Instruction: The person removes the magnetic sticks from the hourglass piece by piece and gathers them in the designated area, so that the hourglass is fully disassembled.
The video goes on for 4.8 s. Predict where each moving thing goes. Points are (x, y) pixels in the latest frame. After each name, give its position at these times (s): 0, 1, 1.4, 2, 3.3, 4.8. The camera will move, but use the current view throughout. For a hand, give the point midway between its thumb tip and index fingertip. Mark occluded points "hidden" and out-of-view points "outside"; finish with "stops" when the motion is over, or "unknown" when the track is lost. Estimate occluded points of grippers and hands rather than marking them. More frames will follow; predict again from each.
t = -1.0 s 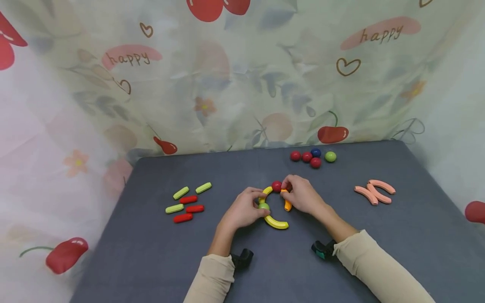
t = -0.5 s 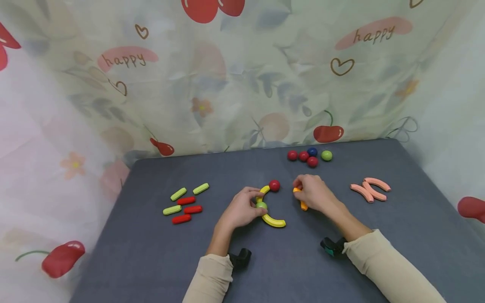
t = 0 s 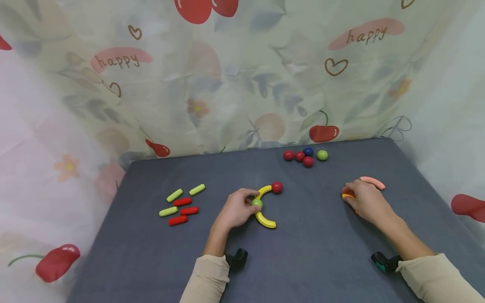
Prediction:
red magnetic ball: (277, 187) (280, 184) (288, 170) hidden (294, 165) (294, 165)
yellow curved magnetic stick: (264, 191) (268, 191) (268, 191) (268, 191) (339, 201) (338, 202)
yellow curved magnetic stick: (264, 221) (264, 221) (264, 221) (264, 221) (264, 221) (330, 213)
green magnetic ball: (257, 205) (257, 202) (257, 203) (258, 201) (257, 202) (264, 180)
left hand: (261, 199) (260, 197) (260, 198) (259, 198) (260, 200) (266, 177)
right hand: (339, 194) (275, 190) (283, 171) (278, 171) (333, 201) (326, 214)

